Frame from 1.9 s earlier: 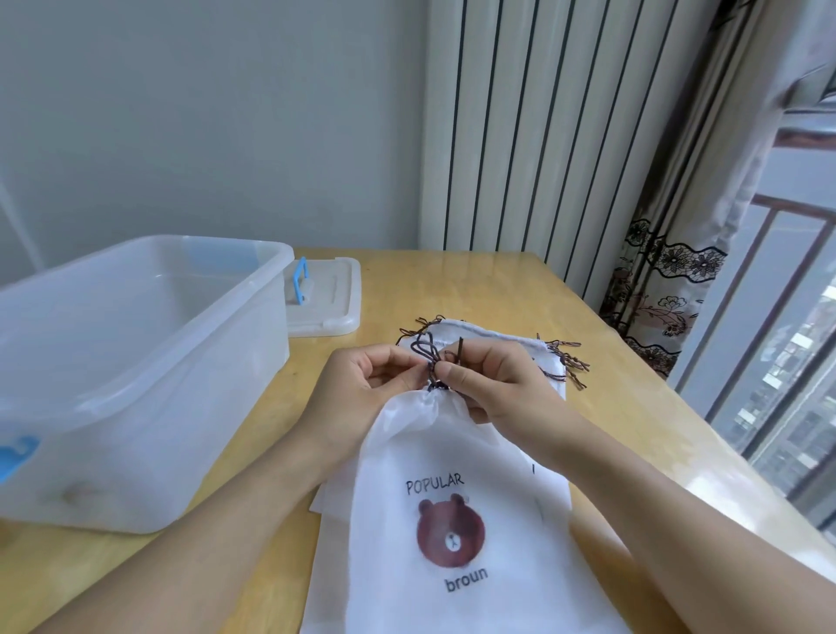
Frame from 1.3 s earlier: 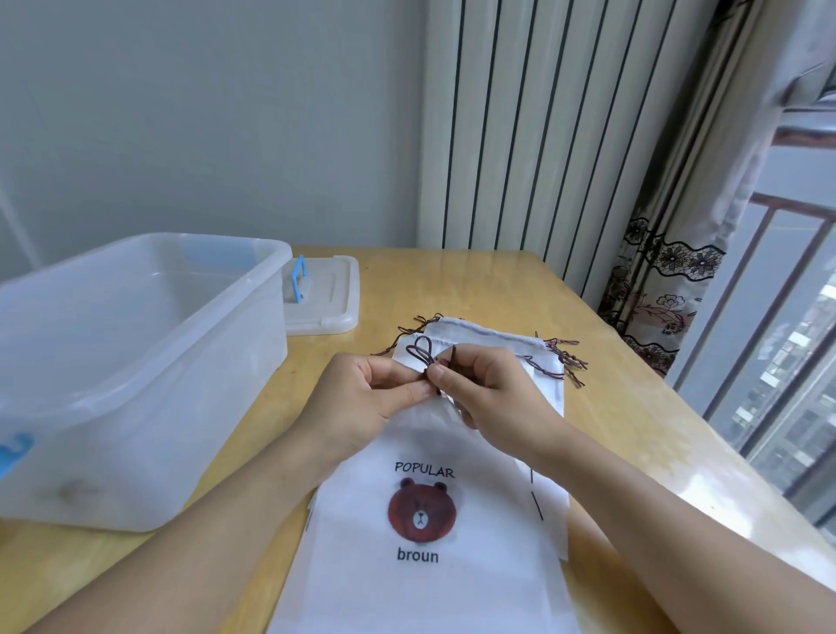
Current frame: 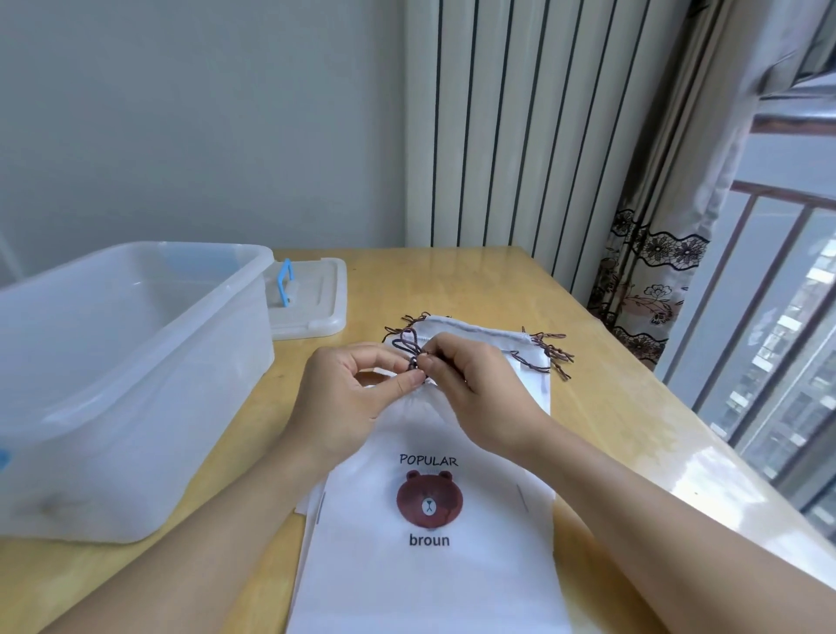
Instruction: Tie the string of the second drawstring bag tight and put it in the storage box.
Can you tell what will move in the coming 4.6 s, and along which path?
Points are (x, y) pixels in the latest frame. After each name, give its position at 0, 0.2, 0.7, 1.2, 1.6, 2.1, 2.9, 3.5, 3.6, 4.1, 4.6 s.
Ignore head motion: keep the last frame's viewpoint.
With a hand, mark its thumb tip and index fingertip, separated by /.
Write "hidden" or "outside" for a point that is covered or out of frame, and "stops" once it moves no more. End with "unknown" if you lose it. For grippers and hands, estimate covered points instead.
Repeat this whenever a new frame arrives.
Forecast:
white drawstring bag with brown bear: (430, 501) (426, 494) (425, 504) (440, 498) (422, 504) (410, 519) (419, 510) (412, 520) (411, 521) (430, 517) (456, 512)
left hand: (420, 376)/(418, 372) (412, 371)/(423, 366) (414, 359)/(413, 367) (416, 380)/(406, 357) (422, 373)/(420, 352) (418, 370)/(423, 357) (443, 364)/(432, 348) (415, 377)/(422, 356) (416, 383)/(424, 361) (414, 383)/(418, 382) (411, 366)/(435, 381)
right hand: (424, 355)/(426, 380) (426, 352)/(427, 375) (431, 347)/(436, 372) (425, 351)/(429, 374) (422, 344)/(420, 379) (424, 347)/(419, 378) (419, 356)/(419, 380) (429, 371)/(434, 381) (427, 375)/(431, 383) (427, 371)/(428, 388) (429, 353)/(412, 361)

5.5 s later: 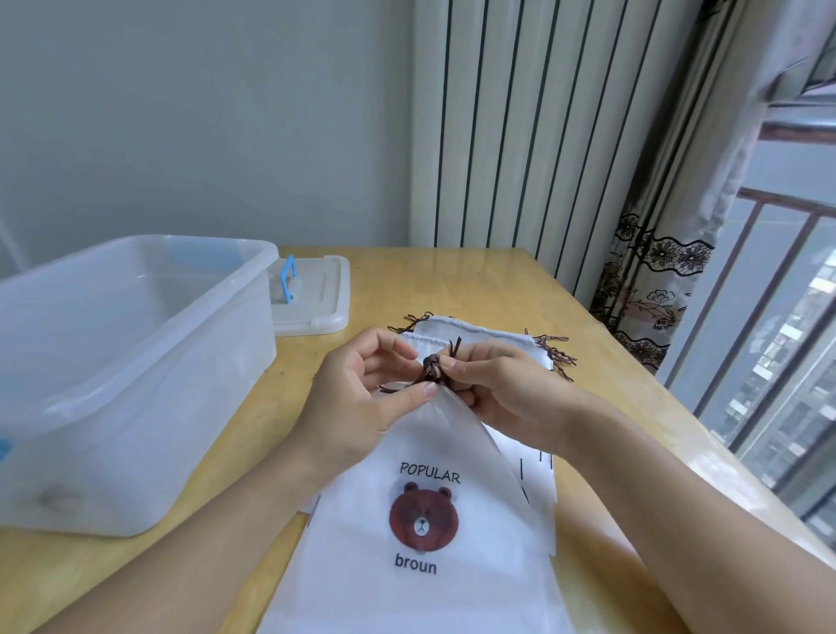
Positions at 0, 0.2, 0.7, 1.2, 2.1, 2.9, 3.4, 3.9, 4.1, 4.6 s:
white drawstring bag with brown bear: (422, 518) (400, 497) (399, 499) (373, 503) (370, 478) (374, 489) (359, 490) (380, 457) (437, 311) (137, 216)
left hand: (433, 391)/(412, 361) (434, 387)/(431, 368) (431, 370)/(415, 364) (407, 366)/(408, 373) (404, 366)/(399, 371) (400, 345)/(414, 359) (387, 343)/(351, 389) (384, 330)/(388, 342) (351, 314)/(361, 328) (52, 264)/(39, 273)
right hand: (434, 362)/(432, 381) (441, 363)/(445, 378) (433, 366)/(437, 380) (426, 368)/(409, 377) (423, 369)/(411, 382) (436, 347)/(441, 372) (446, 341)/(440, 347) (432, 366)/(454, 384) (511, 250)/(494, 245) (217, 180)/(212, 187)

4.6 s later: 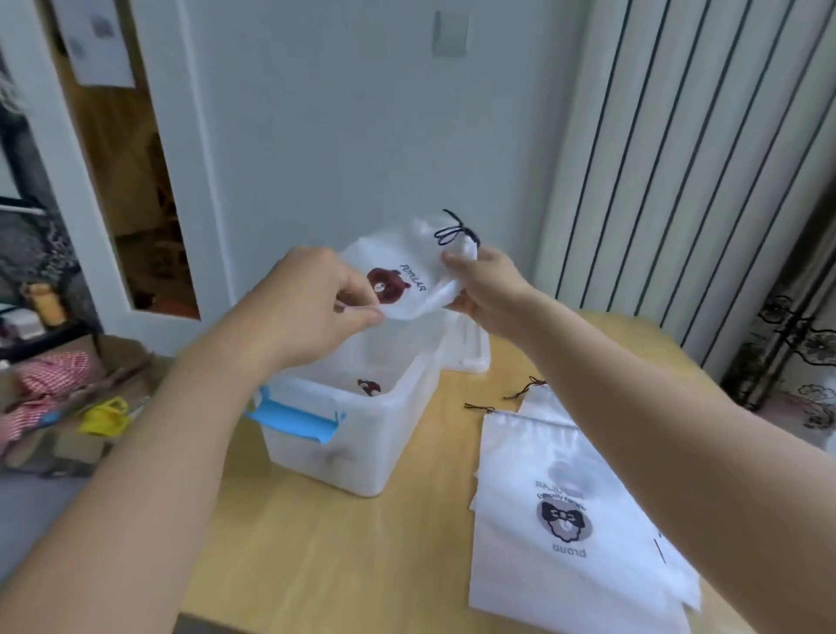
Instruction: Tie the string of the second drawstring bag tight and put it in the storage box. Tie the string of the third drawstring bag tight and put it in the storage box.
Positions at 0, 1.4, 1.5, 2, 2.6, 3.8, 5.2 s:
white drawstring bag with brown bear: (389, 277) (369, 332) stops
white drawstring bag with black bow print: (564, 516) (554, 522) (591, 533) (591, 529) (575, 527) (588, 491) (613, 580)
left hand: (391, 317)/(384, 321) (559, 448)/(537, 409) (560, 441)/(541, 427) (517, 402)/(520, 426) (517, 387)/(523, 396) (473, 359)/(484, 367) (535, 377)/(548, 393)
right hand: (445, 259)/(437, 261) (607, 440)/(602, 435) (618, 432)/(613, 430) (647, 419)/(630, 426) (626, 431)/(627, 441) (715, 385)/(735, 414) (610, 450)/(631, 479)

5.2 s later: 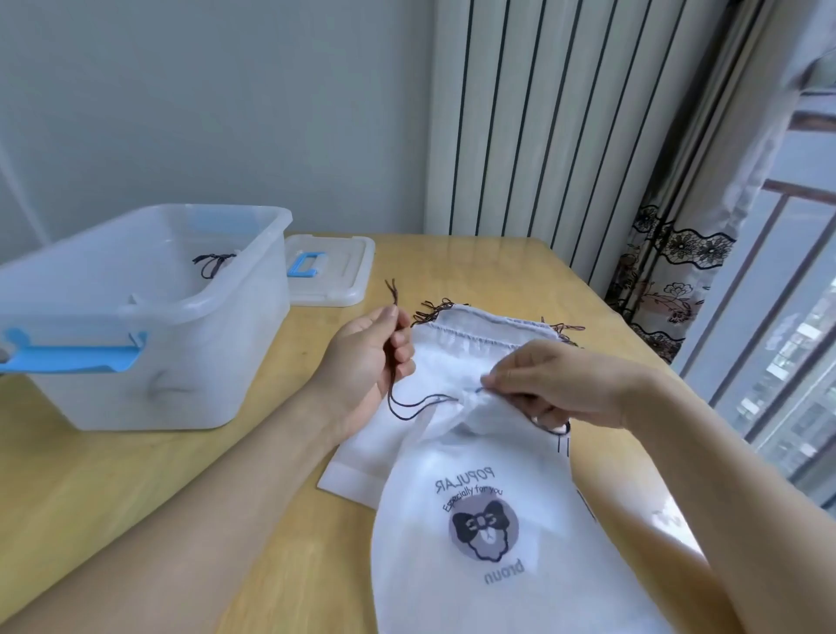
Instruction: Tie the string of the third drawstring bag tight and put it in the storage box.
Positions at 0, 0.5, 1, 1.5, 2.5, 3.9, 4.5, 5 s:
white drawstring bag with black bow print: (483, 523) (490, 562) (495, 571) (495, 572) (489, 564) (444, 499) (441, 495) (466, 527)
left hand: (395, 309)/(407, 324) (456, 350)/(471, 375) (463, 347)/(468, 371) (410, 323)/(442, 324) (420, 310)/(461, 324) (443, 393)/(408, 404) (449, 335)/(451, 374) (452, 367)/(471, 371)
right hand: (482, 378)/(505, 405) (452, 327)/(429, 338) (454, 320)/(442, 352) (458, 331)/(456, 359) (495, 292)/(427, 319) (462, 382)/(474, 395) (460, 360)/(491, 382) (458, 368)/(443, 353)

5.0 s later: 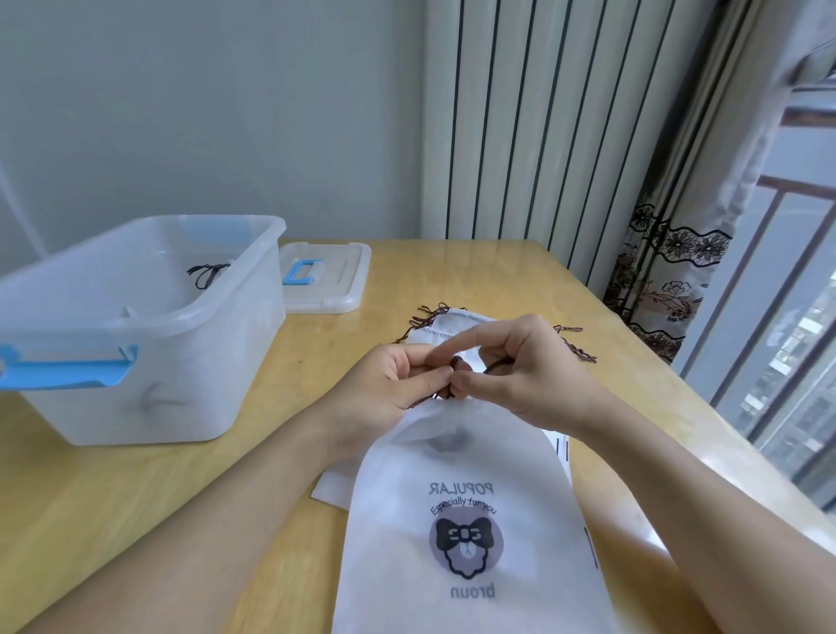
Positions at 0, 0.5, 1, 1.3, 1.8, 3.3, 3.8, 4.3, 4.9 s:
white drawstring bag with black bow print: (465, 536) (454, 533) (461, 530) (461, 531) (450, 534) (445, 550) (455, 523) (453, 520) (452, 532)
left hand: (448, 373)/(467, 376) (447, 367)/(454, 396) (447, 365)/(452, 393) (449, 363)/(460, 389) (449, 368)/(466, 373) (466, 387)/(472, 391) (421, 331)/(451, 357) (406, 316)/(455, 352) (462, 366)/(465, 367)
right hand: (454, 373)/(439, 359) (455, 366)/(462, 372) (463, 352)/(457, 364) (475, 339)/(479, 355) (478, 346)/(504, 360) (462, 360)/(435, 335) (461, 346)/(452, 336) (456, 351)/(459, 365) (450, 355)/(464, 390)

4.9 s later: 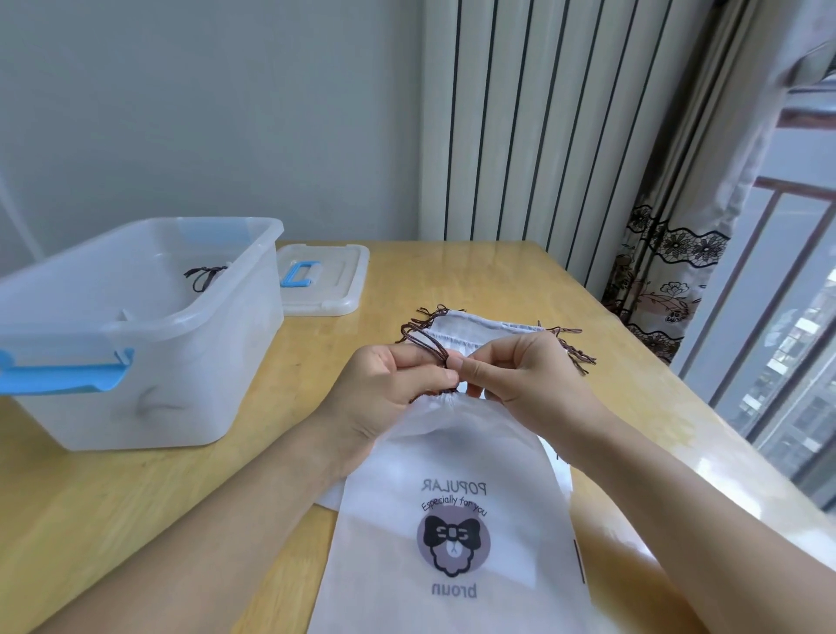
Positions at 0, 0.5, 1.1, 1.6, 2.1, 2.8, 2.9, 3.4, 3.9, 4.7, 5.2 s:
white drawstring bag with black bow print: (453, 536) (445, 525) (444, 511) (433, 505) (406, 508) (406, 508) (405, 509) (407, 513) (429, 516) (431, 517) (405, 520)
left hand: (462, 368)/(466, 369) (432, 348)/(441, 345) (446, 351)/(447, 348) (454, 358)/(459, 345) (444, 353)/(444, 337) (445, 367)/(451, 346) (444, 366)/(447, 343) (443, 360)/(449, 358) (435, 359)/(442, 356) (447, 368)/(455, 362) (447, 364)/(457, 359)
right hand: (450, 357)/(464, 392) (455, 369)/(451, 374) (446, 379)/(452, 385) (448, 367)/(466, 373) (450, 369)/(446, 374) (455, 376)/(442, 356) (458, 372)/(448, 360) (464, 357)/(457, 354) (460, 369)/(445, 369) (451, 380)/(463, 384) (459, 378)/(455, 381)

